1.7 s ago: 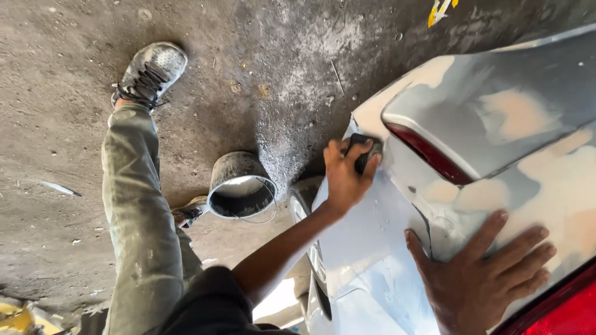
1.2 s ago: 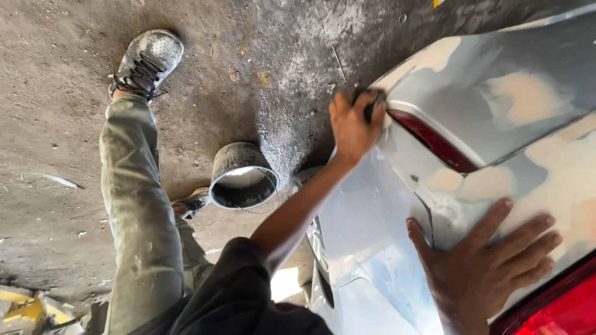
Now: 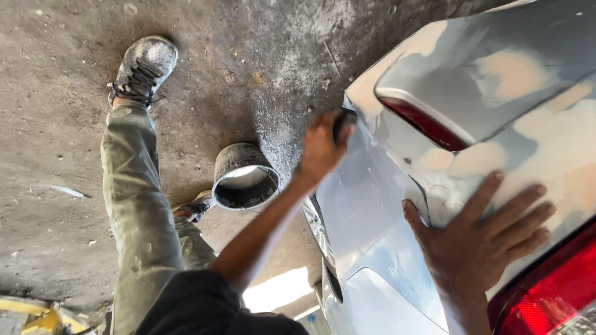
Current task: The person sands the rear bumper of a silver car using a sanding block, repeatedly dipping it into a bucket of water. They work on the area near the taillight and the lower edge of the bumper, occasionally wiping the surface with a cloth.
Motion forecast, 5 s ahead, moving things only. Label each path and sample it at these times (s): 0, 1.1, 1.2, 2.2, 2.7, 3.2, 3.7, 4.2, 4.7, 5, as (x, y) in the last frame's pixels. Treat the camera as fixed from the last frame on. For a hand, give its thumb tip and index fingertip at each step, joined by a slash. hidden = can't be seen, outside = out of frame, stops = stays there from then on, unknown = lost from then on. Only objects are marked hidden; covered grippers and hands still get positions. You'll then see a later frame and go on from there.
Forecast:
black sanding block: (344, 124) (385, 182) (373, 158) (380, 146) (394, 194) (377, 138) (372, 156) (401, 202) (370, 159) (360, 156)
left hand: (353, 140)/(339, 115) (383, 170)/(373, 156) (388, 166)/(376, 150) (395, 162)/(376, 139) (406, 185)/(391, 167) (393, 148)/(380, 146) (394, 164)/(380, 155) (411, 196)/(394, 173) (382, 182)/(369, 161) (376, 167)/(365, 157)
right hand: (411, 210)/(501, 174) outside/(533, 300) outside/(549, 296) outside/(556, 295) outside/(562, 287) outside/(551, 309) outside outside/(555, 309) outside outside/(563, 321)

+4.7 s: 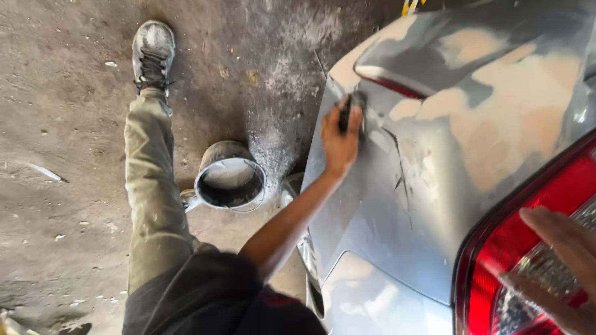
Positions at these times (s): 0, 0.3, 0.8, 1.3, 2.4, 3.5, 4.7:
black sanding block: (352, 112) (343, 114) (348, 110) (365, 135) (373, 81) (363, 107) (356, 114)
left hand: (362, 129)/(352, 117) (357, 122)/(348, 118) (362, 121)/(352, 117) (372, 128)/(360, 120) (382, 99)/(373, 78) (358, 126)/(383, 110) (351, 149)/(383, 129)
right hand: (513, 312)/(507, 257) (507, 287)/(523, 229) (513, 300)/(520, 246) (504, 281)/(522, 218) (503, 289)/(497, 242) (497, 271)/(518, 210) (501, 269)/(525, 219)

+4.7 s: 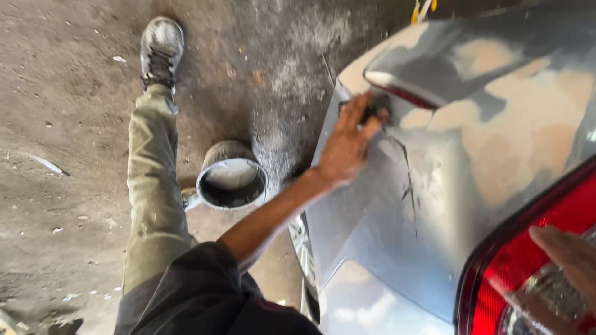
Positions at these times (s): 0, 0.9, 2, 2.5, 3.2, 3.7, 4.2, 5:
black sanding block: (371, 112) (372, 108) (371, 109) (368, 105) (185, 182) (194, 212) (194, 211) (404, 200)
beige wet cloth: hidden hidden hidden hidden hidden hidden (237, 204) (452, 303)
left hand: (363, 149)/(399, 128) (363, 136)/(392, 109) (366, 148)/(392, 119) (361, 147)/(381, 118) (191, 183)/(184, 171) (194, 206)/(191, 195) (192, 202)/(197, 196) (414, 199)/(398, 176)
right hand: (521, 279)/(550, 227) (517, 284)/(549, 224) (509, 281)/(539, 222) (510, 280)/(552, 225) (241, 217)/(247, 200) (235, 181)/(244, 179) (251, 203)/(254, 196) (433, 302)/(468, 306)

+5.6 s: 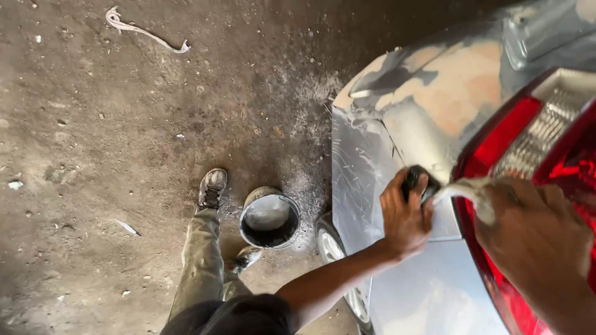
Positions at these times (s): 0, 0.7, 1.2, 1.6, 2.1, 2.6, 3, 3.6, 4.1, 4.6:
black sanding block: (420, 184) (356, 145) (361, 141) (339, 147) (349, 161) (343, 162) (355, 171) (365, 149) (364, 150) (372, 157)
beige wet cloth: (478, 198) (474, 201) (471, 197) (441, 188) (440, 176) (444, 184) (448, 176) (455, 183) (453, 185) (454, 188)
left hand: (427, 192)/(415, 170) (364, 150)/(364, 139) (365, 153)/(364, 140) (341, 142)/(337, 155) (351, 157)/(345, 153) (345, 155)/(339, 153) (351, 144)/(347, 141) (368, 154)/(358, 137) stops
right hand: (489, 210)/(490, 195) (475, 214)/(482, 192) (472, 218)/(473, 209) (443, 221)/(447, 191) (458, 200)/(449, 173) (444, 207)/(457, 188) (451, 201)/(458, 179) (449, 197)/(457, 177) stops

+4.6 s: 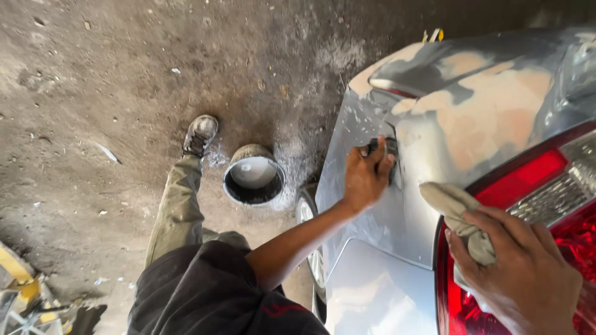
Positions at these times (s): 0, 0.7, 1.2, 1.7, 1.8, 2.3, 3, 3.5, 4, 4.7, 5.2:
black sanding block: (383, 152) (372, 130) (410, 123) (412, 149) (405, 118) (421, 148) (401, 124) (399, 160) (392, 119) (391, 144) (393, 140)
beige wet cloth: (465, 226) (478, 230) (485, 218) (492, 215) (487, 219) (490, 207) (485, 221) (486, 228) stops
left hand: (384, 147)/(376, 126) (379, 133)/(371, 118) (414, 163)/(428, 141) (410, 162)/(428, 136) (405, 141)/(422, 112) (422, 157)/(439, 131) (408, 135)/(409, 108) (402, 160)/(406, 132) (394, 140)/(392, 115) (400, 140)/(387, 117) (403, 127)/(388, 107)
right hand: (460, 232)/(473, 215) (467, 228)/(487, 226) (474, 221)/(499, 222) (485, 214)/(507, 214) (484, 218)/(505, 217) (486, 211)/(503, 209) (482, 218)/(501, 217) (479, 221)/(504, 221) (480, 223)/(504, 232) (480, 220)/(503, 225) (481, 220)/(504, 226)

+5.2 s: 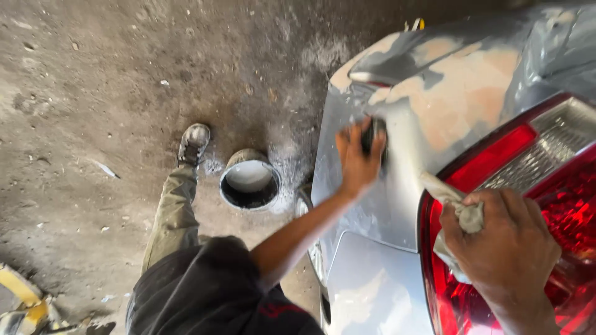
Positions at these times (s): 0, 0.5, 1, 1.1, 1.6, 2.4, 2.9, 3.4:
black sanding block: (373, 137) (363, 111) (366, 121) (366, 115) (373, 113) (377, 135) (376, 144) (374, 99)
left hand: (382, 124)/(366, 106) (369, 117)/(357, 104) (377, 125)/(366, 109) (371, 111)/(357, 101) (381, 121)/(367, 107) (386, 136)/(372, 120) (381, 134)/(370, 115) (379, 102)/(369, 98)
right hand: (453, 204)/(474, 208) (458, 208)/(474, 206) (450, 202)/(470, 199) (455, 206)/(469, 206) (456, 206)/(468, 202) (463, 201)/(462, 190) (461, 206)/(461, 192) (460, 208)/(459, 198)

